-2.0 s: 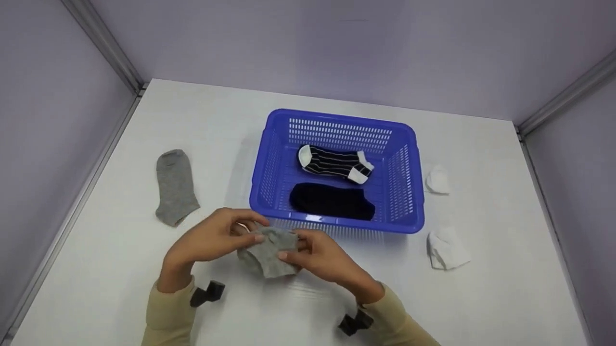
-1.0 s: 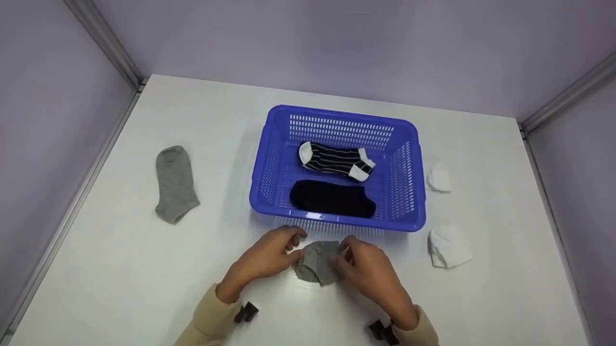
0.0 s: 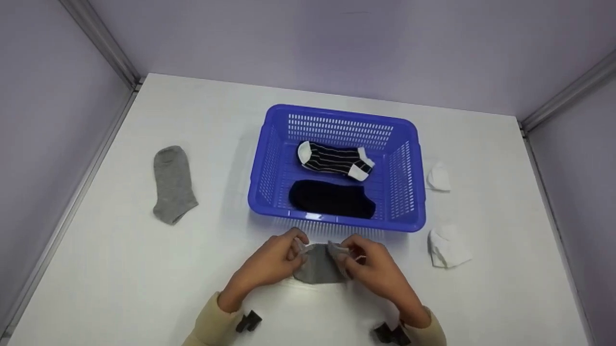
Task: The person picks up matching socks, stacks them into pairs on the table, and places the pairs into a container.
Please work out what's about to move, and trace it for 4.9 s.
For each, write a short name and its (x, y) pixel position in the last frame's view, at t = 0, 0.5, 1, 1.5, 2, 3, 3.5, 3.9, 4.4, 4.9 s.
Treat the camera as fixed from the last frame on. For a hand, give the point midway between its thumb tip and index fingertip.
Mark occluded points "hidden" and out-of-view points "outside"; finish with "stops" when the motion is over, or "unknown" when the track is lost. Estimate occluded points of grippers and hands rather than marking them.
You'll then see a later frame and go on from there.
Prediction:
gray ankle sock: (321, 264) (333, 264) (338, 262) (338, 260) (341, 255) (338, 257) (339, 258) (336, 257) stops
left hand: (307, 250) (301, 246) (316, 274) (308, 263) (309, 250) (304, 243) (316, 253) (311, 254) (309, 254) (302, 246)
right hand: (340, 252) (371, 253) (359, 277) (365, 265) (371, 255) (372, 247) (360, 258) (359, 259) (359, 260) (347, 257)

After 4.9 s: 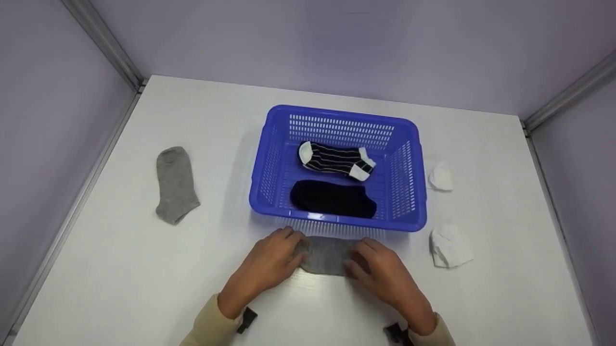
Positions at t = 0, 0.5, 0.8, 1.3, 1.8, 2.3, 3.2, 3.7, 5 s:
gray ankle sock: (331, 256) (348, 256) stops
gray ankle sock: (176, 185) (176, 185) (176, 185) (176, 185) (177, 184) (189, 190) (199, 233) (244, 250) (340, 262)
left hand: (303, 246) (250, 224) (218, 206) (179, 183) (164, 190) (186, 192) (194, 197) (228, 228) (306, 249)
right hand: (348, 257) (297, 261) (261, 258) (216, 230) (200, 198) (194, 202) (199, 220) (271, 241) (373, 248)

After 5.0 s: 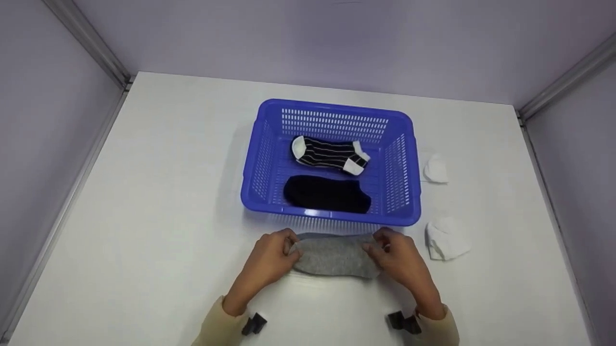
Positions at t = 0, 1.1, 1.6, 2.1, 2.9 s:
gray ankle sock: (334, 258) (333, 255) (332, 256) (334, 256) (350, 193)
left hand: (300, 245) (303, 249) (307, 246) (312, 247) (313, 180)
right hand: (368, 243) (361, 241) (357, 247) (363, 247) (384, 184)

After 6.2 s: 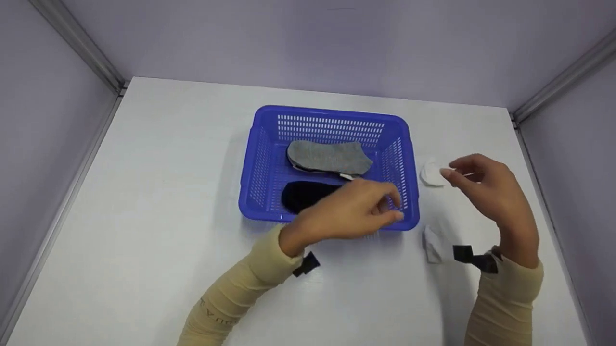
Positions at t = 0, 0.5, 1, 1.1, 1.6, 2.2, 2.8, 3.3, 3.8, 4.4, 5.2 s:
white ankle sock: (438, 243) (438, 243) (421, 251) (411, 254) (363, 269) (353, 270) (336, 264) stops

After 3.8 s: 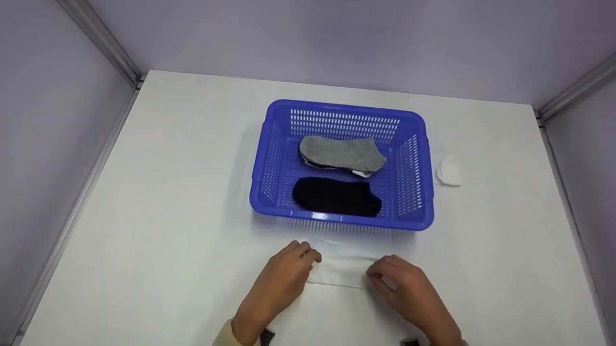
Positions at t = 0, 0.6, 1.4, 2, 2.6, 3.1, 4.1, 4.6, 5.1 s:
white ankle sock: (449, 171) (449, 171) (449, 171) (449, 171) (449, 171) (449, 171) (448, 172) (451, 191) (459, 216)
left hand: (316, 261) (305, 258) (312, 248) (305, 250) (313, 261) (331, 267) (460, 212) (442, 218) (456, 231)
right hand: (371, 273) (378, 270) (373, 264) (377, 258) (366, 267) (372, 265) (453, 170) (450, 190) (462, 219)

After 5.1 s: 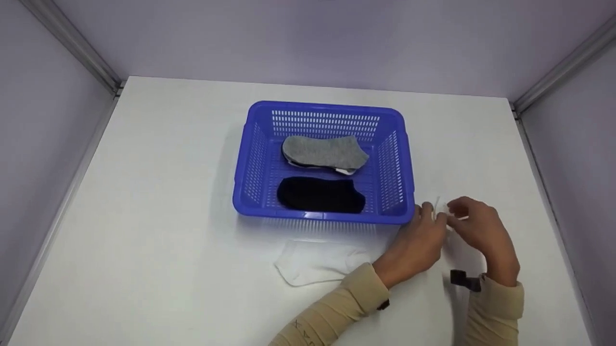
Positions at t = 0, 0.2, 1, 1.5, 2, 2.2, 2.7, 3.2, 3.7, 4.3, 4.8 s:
white ankle sock: (440, 209) (440, 213) (440, 250) (390, 261) (337, 273) (327, 271) (327, 269) (324, 268) (329, 259) (326, 255) (321, 267)
left hand: (437, 223) (426, 215) (434, 247) (376, 251) (316, 253) (304, 254) (304, 267) (300, 277) (295, 260) (293, 255) (294, 255)
right hand: (443, 212) (439, 214) (439, 235) (411, 246) (368, 263) (359, 262) (356, 266) (354, 277) (363, 257) (356, 253) (353, 247)

